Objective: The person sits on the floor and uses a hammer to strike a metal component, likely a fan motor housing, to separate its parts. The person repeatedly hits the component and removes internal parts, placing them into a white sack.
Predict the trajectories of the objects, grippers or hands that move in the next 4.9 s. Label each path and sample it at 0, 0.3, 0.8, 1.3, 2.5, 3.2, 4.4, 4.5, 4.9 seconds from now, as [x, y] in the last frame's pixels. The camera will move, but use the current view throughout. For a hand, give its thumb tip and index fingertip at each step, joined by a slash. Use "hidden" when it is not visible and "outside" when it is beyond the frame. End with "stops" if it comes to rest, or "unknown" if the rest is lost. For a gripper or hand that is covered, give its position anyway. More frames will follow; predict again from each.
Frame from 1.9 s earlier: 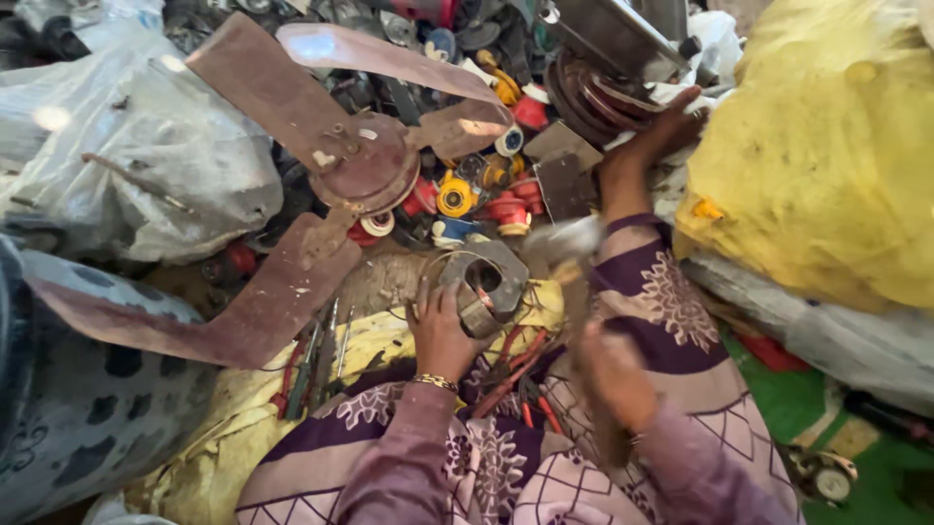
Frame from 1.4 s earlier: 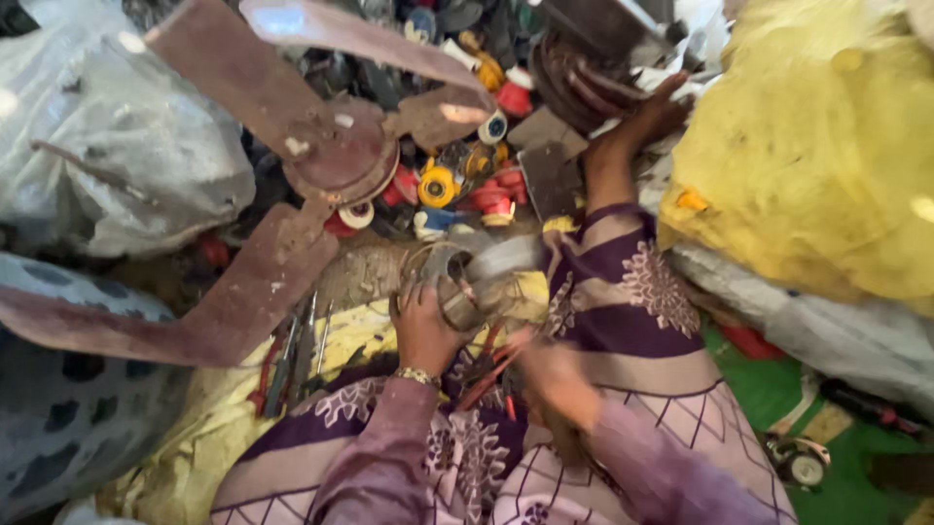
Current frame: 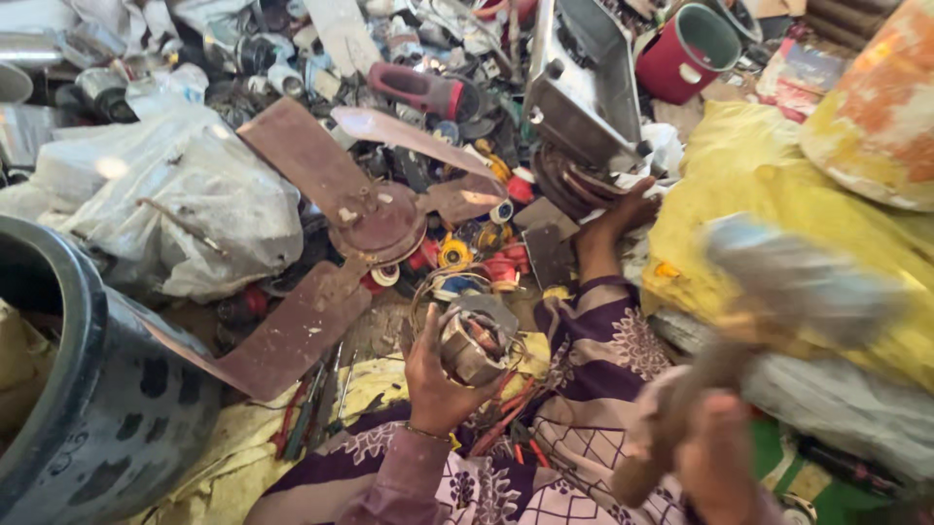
wooden-handled hammer: [737, 350] [557, 391] [597, 417] [775, 456] stops
motor stator with copper windings: [474, 344] [485, 362] [436, 386] [572, 420] [629, 404] [661, 390] [620, 381] stops
left hand: [509, 372]/[433, 302] [514, 384]/[449, 328] [392, 376]/[442, 364] [559, 412]/[544, 396] [630, 444]/[620, 452] [645, 438]/[639, 430] [715, 516]/outside [717, 503]/[673, 516] [740, 495]/[718, 495]
right hand: [666, 389]/[627, 404] [549, 406]/[553, 450] [549, 426]/[560, 422] [609, 375]/[557, 379] [661, 379]/[621, 373] [674, 344]/[627, 331] [688, 178]/[678, 166] stops

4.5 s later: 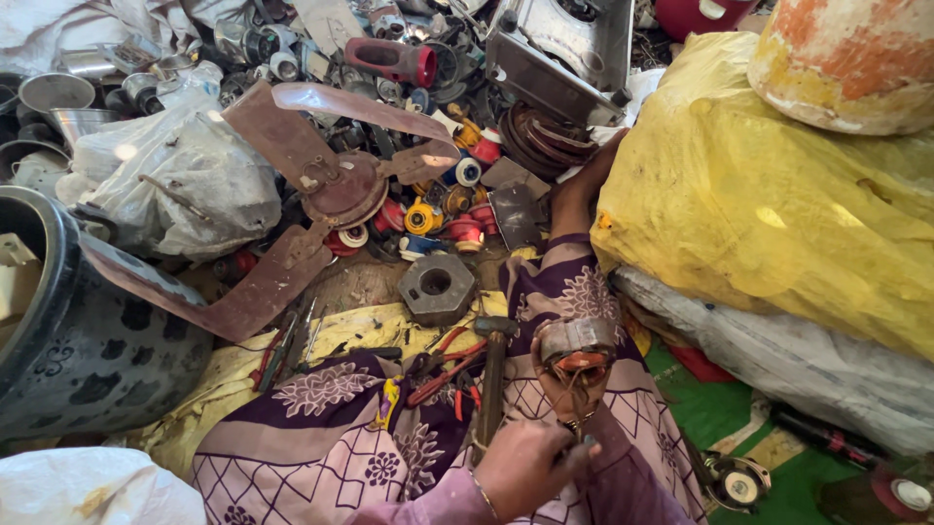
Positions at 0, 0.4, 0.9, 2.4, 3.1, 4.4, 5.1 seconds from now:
motor stator with copper windings: [575, 350] [571, 350] [566, 356] [565, 353] [566, 351] [515, 342] [487, 352]
left hand: [594, 454]/[556, 466] [581, 436]/[563, 436] [556, 411]/[537, 412] [560, 411]/[540, 352] [550, 414]/[529, 350] [492, 377]/[480, 322] [488, 372]/[461, 330]
right hand: [631, 135]/[631, 125] [631, 137]/[632, 129] [632, 141]/[632, 132] [598, 356]/[553, 336] [600, 349]/[559, 329] [571, 323]/[521, 312] [507, 369]/[493, 345]

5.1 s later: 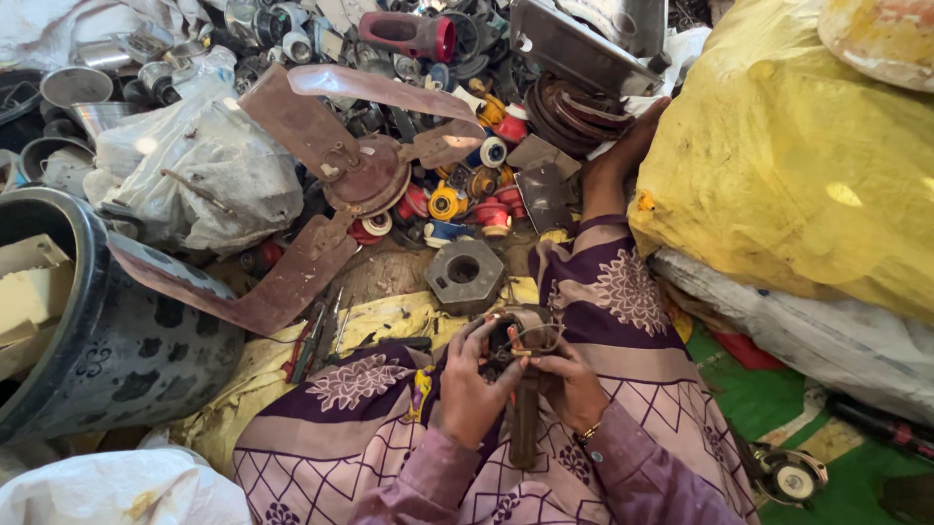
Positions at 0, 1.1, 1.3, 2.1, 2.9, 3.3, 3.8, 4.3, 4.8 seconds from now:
motor stator with copper windings: [518, 340] [517, 350] [518, 354] [507, 371] [528, 349] [531, 347] [532, 358] [523, 354] [527, 352]
left hand: [521, 361]/[492, 319] [503, 348]/[498, 343] [494, 351]/[495, 339] [484, 357]/[495, 353] [524, 361]/[500, 383] [529, 377]/[529, 396] [548, 392]/[541, 406] [533, 385]/[534, 401] [537, 380]/[539, 407]
right hand: [539, 357]/[525, 332] [544, 340]/[520, 332] [551, 336]/[517, 335] [530, 345]/[504, 345] [528, 356]/[533, 331] [549, 344]/[539, 335] [555, 335]/[535, 336] [545, 332]/[531, 332] [540, 338]/[535, 328]

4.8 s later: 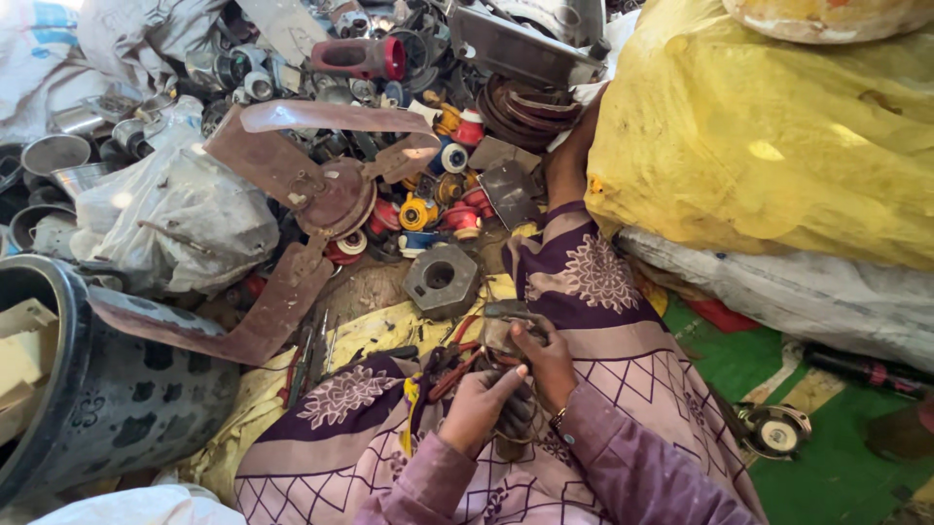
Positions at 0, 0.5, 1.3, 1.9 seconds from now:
motor stator with copper windings: [505, 344] [503, 348] [509, 366] [512, 353]
left hand: [516, 370]/[523, 395] [511, 376]/[518, 387] [515, 391]/[518, 405] [525, 386]/[515, 404]
right hand: [515, 328]/[511, 320] [525, 321]/[507, 321] [534, 320]/[501, 335] [523, 324]/[514, 321]

